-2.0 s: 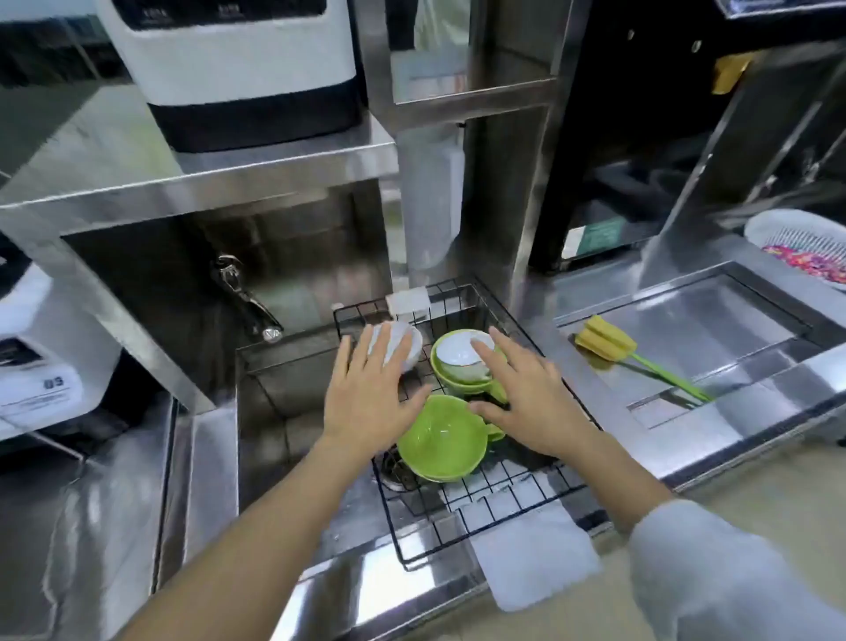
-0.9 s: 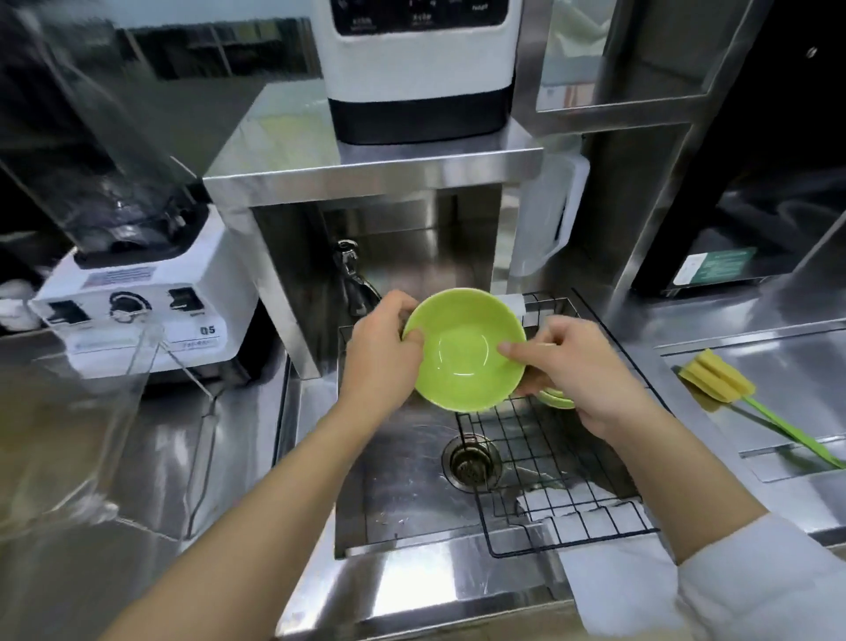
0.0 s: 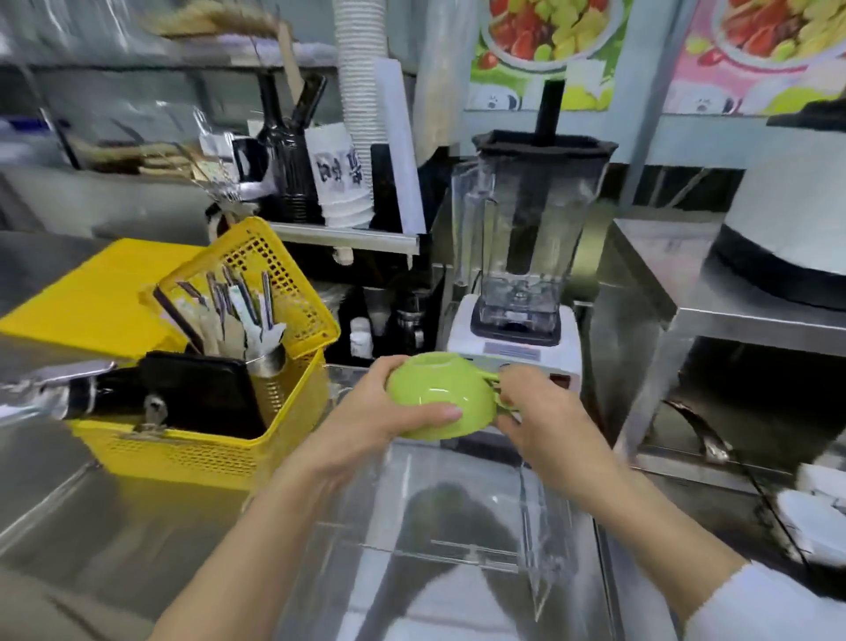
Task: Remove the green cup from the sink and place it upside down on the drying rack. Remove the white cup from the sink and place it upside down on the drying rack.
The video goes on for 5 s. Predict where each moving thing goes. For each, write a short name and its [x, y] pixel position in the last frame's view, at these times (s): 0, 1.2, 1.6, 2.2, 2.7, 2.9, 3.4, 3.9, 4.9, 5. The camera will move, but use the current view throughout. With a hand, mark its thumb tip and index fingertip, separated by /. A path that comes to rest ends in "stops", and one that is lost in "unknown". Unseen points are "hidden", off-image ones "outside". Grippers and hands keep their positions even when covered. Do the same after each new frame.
green cup with handle: [440, 395] [369, 410] stops
white cup with logo and gold handle: outside outside outside outside outside outside outside [604, 416] [495, 493] [488, 493]
left hand: [462, 413]/[430, 362] [424, 413]/[393, 341] [690, 454]/[654, 378] outside outside outside outside [625, 465]/[606, 361] [520, 531]/[492, 474] [513, 533]/[490, 477]
right hand: [503, 427]/[501, 404] [469, 421]/[448, 381] [696, 461]/[672, 418] outside outside outside outside [658, 427]/[657, 453] [488, 510]/[481, 452] [483, 511]/[482, 463]

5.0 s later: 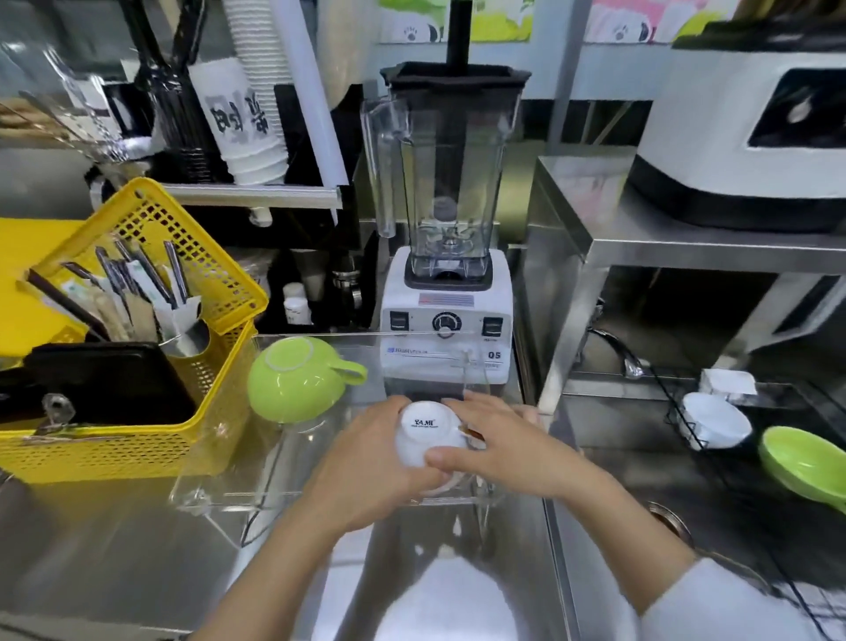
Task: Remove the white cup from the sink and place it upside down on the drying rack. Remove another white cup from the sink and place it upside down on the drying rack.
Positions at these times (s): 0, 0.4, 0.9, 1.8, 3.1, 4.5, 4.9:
plain white cup: [714, 420] [714, 420] [714, 420] [723, 414] [522, 360] [272, 435] [291, 429]
left hand: [453, 471]/[431, 423] [477, 451]/[434, 349] [735, 403]/[699, 341] [732, 428]/[698, 383] [548, 374]/[500, 299] [237, 403]/[242, 395] [290, 427]/[264, 390]
right hand: [425, 455]/[424, 411] [455, 435]/[457, 356] [677, 382]/[689, 348] [725, 416]/[722, 413] [513, 423]/[532, 315] [226, 472]/[251, 404] [254, 464]/[270, 392]

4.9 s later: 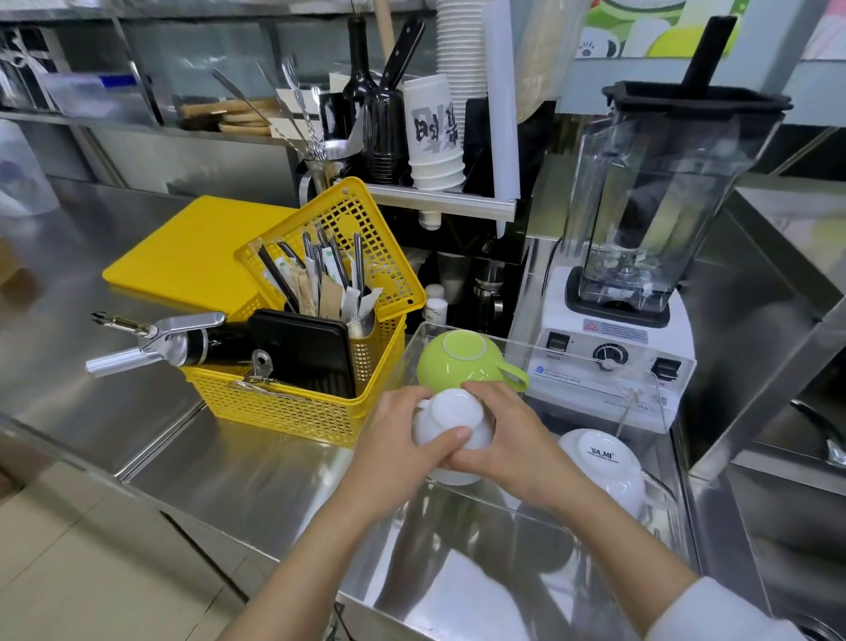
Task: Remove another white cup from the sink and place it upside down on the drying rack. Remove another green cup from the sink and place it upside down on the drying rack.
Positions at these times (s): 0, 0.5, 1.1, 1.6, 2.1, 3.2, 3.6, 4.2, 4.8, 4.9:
green cup with handle: outside outside outside outside outside outside outside [634, 355] [610, 389] [609, 390]
left hand: [465, 430]/[438, 388] [468, 429]/[443, 387] [740, 434]/[695, 364] outside outside outside outside [643, 337]/[605, 301] [614, 364]/[576, 361] [614, 368]/[576, 362]
right hand: [432, 458]/[447, 392] [437, 457]/[459, 372] [716, 436]/[718, 349] outside outside outside outside [624, 415]/[624, 298] [591, 430]/[577, 337] [590, 433]/[573, 343]

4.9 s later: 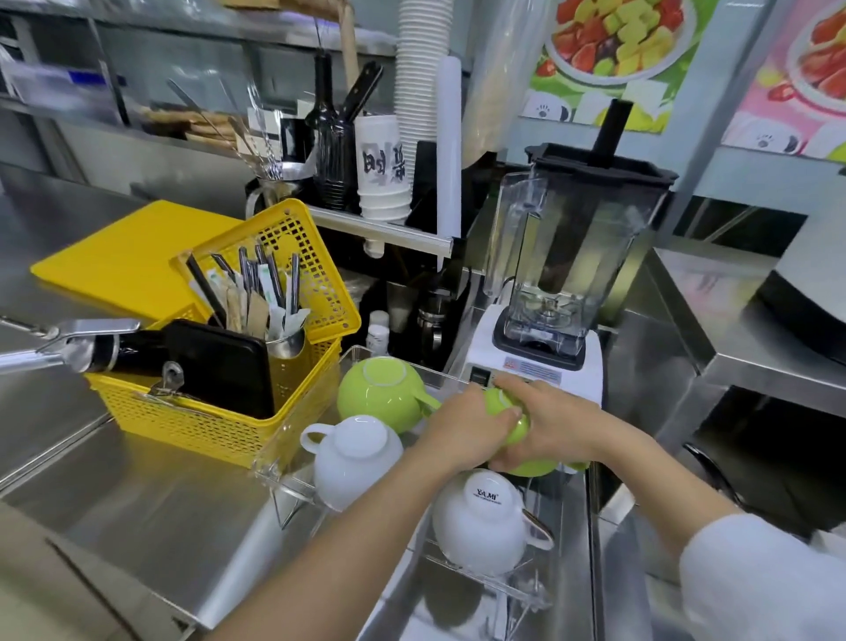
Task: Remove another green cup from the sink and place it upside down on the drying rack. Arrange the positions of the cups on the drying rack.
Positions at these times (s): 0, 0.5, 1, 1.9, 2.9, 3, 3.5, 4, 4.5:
white cup with logo and gold handle: [480, 519] [480, 519] [480, 519] [483, 520] [452, 522] stops
green cup with handle: [514, 427] [507, 431] [503, 433] [477, 432] stops
left hand: [518, 405]/[489, 397] [511, 414]/[482, 404] [518, 444]/[489, 392] [512, 512]/[499, 445] [368, 499]/[363, 406] [372, 496]/[355, 415] [338, 447]/[350, 422] [345, 426]/[342, 398] [368, 472]/[361, 425]
right hand: [488, 469]/[488, 378] [486, 459]/[494, 377] [530, 457]/[526, 424] [522, 537]/[528, 516] [347, 506]/[389, 442] [340, 514]/[386, 438] [345, 504]/[370, 429] [350, 509]/[378, 421] [402, 485]/[366, 408]

